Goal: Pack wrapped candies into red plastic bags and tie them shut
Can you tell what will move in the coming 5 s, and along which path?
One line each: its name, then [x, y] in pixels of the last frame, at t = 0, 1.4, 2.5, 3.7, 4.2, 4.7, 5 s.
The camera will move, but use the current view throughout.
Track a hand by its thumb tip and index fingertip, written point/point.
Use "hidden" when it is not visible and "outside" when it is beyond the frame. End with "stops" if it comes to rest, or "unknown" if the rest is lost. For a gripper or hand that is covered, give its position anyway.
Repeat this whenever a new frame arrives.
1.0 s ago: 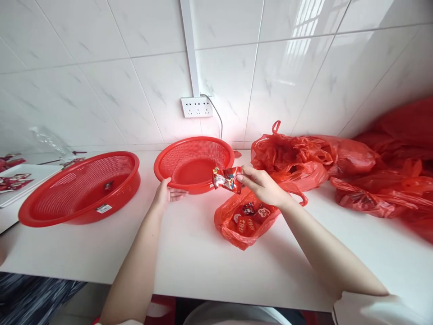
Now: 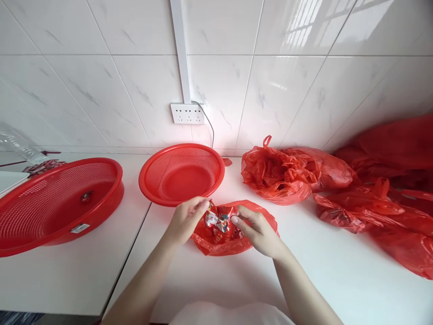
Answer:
red plastic bag: [230, 230] [238, 232] [231, 234] [215, 231] [222, 229] [206, 211] [217, 225]
red printed candy packet: [221, 221] [230, 209] [248, 206] hidden hidden hidden hidden
left hand: [209, 203]/[213, 206] [224, 216]/[227, 219] [215, 219]/[215, 226] [178, 195]/[172, 158] [223, 184]/[223, 207] [215, 188]/[221, 185] [196, 210]/[221, 199]
right hand: [233, 219]/[237, 228] [231, 210]/[230, 219] [259, 203]/[258, 195] [284, 185]/[280, 168] [232, 184]/[216, 177] [236, 229]/[230, 231] [225, 185]/[215, 178]

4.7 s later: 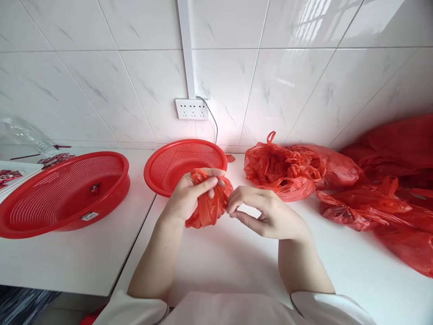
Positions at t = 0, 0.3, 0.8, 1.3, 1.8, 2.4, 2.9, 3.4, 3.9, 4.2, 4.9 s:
red plastic bag: [208, 200] [218, 215] [211, 221] [211, 227] [222, 229] [214, 229] [219, 230] [220, 229] [243, 224] [319, 174] [393, 200]
left hand: [217, 178]/[223, 175] [198, 199]/[222, 190] [199, 193]/[210, 188] [189, 207]/[183, 214] [161, 199]/[156, 220] [170, 204]/[170, 197] [208, 229]/[220, 214] [217, 225]/[218, 220] [205, 208]/[205, 211] [205, 207]/[205, 210] [203, 204]/[205, 207]
right hand: [237, 216]/[231, 217] [227, 176]/[218, 170] [224, 187]/[222, 185] [227, 188]/[227, 190] [258, 176]/[263, 190] [254, 175]/[252, 177] [225, 217]/[223, 221] [218, 227]/[217, 217] [237, 215]/[240, 212] [330, 167]/[331, 170] unknown

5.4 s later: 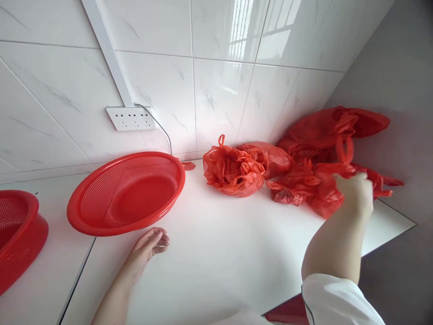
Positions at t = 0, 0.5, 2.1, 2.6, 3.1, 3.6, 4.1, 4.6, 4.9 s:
red plastic bag: hidden hidden [220, 174] [215, 174] [207, 171] [181, 225] [160, 282] [181, 285] [183, 267]
right hand: [350, 171]/[369, 169] [246, 162]/[240, 161] [225, 179]/[227, 177] [220, 168]/[216, 170] [212, 175]/[211, 169] [208, 210]/[207, 212] [190, 266]/[194, 271] [207, 319]/[200, 294] [217, 247]/[214, 241]

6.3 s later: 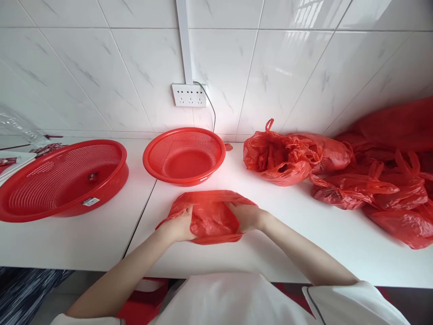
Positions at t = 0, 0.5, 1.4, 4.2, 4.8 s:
red plastic bag: [212, 218] [214, 218] [208, 208] stops
left hand: [197, 237]/[195, 206] [205, 223]/[207, 215] [151, 188]/[176, 188] [155, 174]/[158, 172] [162, 180]/[159, 176]
right hand: [237, 231]/[222, 202] [215, 215]/[209, 210] [228, 190]/[225, 179] [147, 169]/[141, 167] [183, 173]/[184, 170]

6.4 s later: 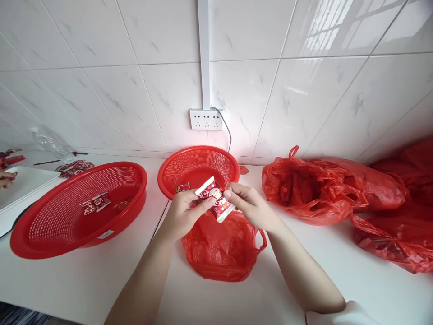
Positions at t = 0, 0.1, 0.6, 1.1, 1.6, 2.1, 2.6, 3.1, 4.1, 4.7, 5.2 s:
small round red colander: [199, 172] [199, 172] [199, 172] [199, 175] [214, 167] [223, 164] [206, 157] [215, 163] [228, 166] [214, 164] [222, 167]
red and white KitKat packet: [215, 200] [215, 200] [212, 218] [212, 234] stops
dark red wrapped candy: [193, 197] [193, 197] [193, 197] [193, 197] [199, 190] [214, 200] [230, 280] [226, 323] [214, 247] stops
small red and white wrapped candy: hidden hidden hidden hidden [190, 178] [208, 196] [205, 193] [211, 200] hidden [219, 204] [219, 204]
red candy with gold ends: [183, 188] [183, 188] [183, 188] [183, 188] [193, 168] [210, 189] [203, 187] [211, 194] hidden [211, 196] [211, 198]
left hand: [215, 200]/[219, 202] [216, 199]/[221, 202] [214, 209]/[208, 216] [177, 191]/[168, 194] [180, 182]/[180, 191] [184, 182]/[187, 186] [175, 179]/[177, 184] [183, 181]/[185, 183] [185, 183]/[187, 189] [179, 181]/[183, 184] [182, 182]/[184, 187]
right hand: [224, 195]/[229, 204] [224, 194]/[231, 206] [219, 215]/[232, 218] [225, 222]/[224, 222] [219, 202]/[215, 198] [221, 207]/[212, 202] [227, 202]/[220, 205] [226, 324]/[220, 315] [210, 203]/[203, 198] [216, 202]/[214, 190] [213, 211]/[210, 208]

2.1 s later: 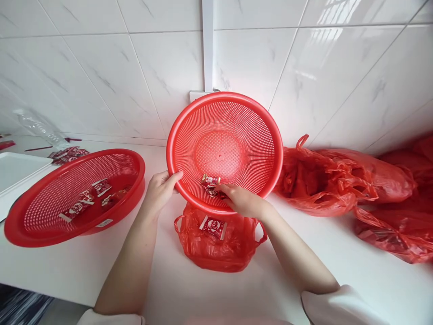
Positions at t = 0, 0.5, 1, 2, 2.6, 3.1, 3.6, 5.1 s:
small round red colander: [225, 153] [206, 146] [216, 152] [231, 155] [216, 154] [224, 157] [217, 152] [220, 152]
dark red wrapped candy: [215, 191] [232, 273] [227, 310] [216, 241] stops
small red and white wrapped candy: [209, 188] [205, 184] [212, 192] hidden [220, 195] [220, 195] [221, 195] [239, 226]
red candy with gold ends: [210, 180] [203, 177] [211, 184] hidden [212, 186] [212, 189] [211, 186] [228, 179]
left hand: [183, 172]/[186, 176] [174, 169]/[176, 175] [181, 171]/[184, 173] [185, 174]/[187, 179] [177, 172]/[182, 174] [180, 173]/[183, 177] [176, 170]/[179, 175] [181, 171]/[185, 171]
right hand: [222, 198]/[213, 193] [229, 194]/[222, 197] [226, 311]/[220, 302] [210, 194]/[203, 189] [218, 194]/[215, 181] [214, 202]/[210, 199] [222, 201]/[222, 191] [227, 180]/[226, 176]

